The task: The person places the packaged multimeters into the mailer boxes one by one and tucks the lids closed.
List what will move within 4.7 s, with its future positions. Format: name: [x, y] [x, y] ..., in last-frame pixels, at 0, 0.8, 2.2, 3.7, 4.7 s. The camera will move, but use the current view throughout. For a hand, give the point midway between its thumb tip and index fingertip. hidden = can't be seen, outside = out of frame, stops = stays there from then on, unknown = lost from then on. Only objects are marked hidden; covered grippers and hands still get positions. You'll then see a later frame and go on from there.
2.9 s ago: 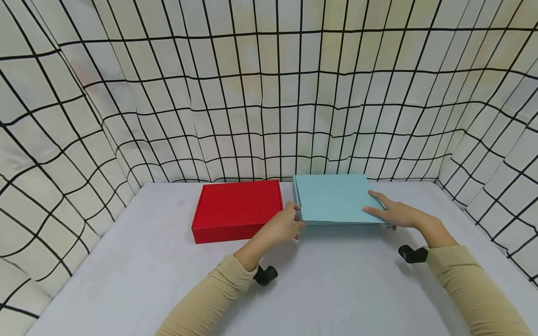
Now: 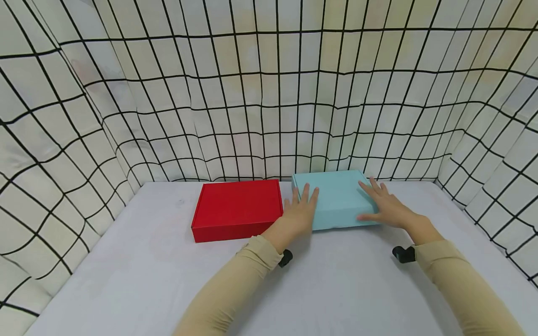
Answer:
right hand: [347, 200] [335, 207] [335, 205] [344, 198] [356, 194]

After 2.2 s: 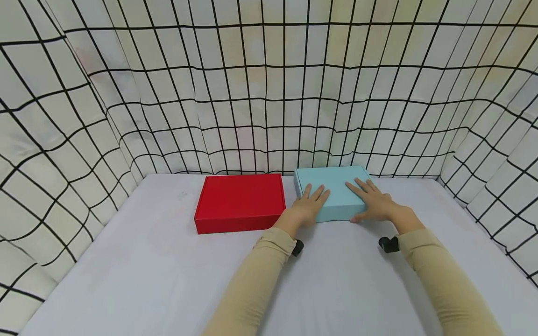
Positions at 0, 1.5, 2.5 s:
left hand: [310, 205] [313, 203] [296, 204]
right hand: [337, 201] [346, 194] [358, 190]

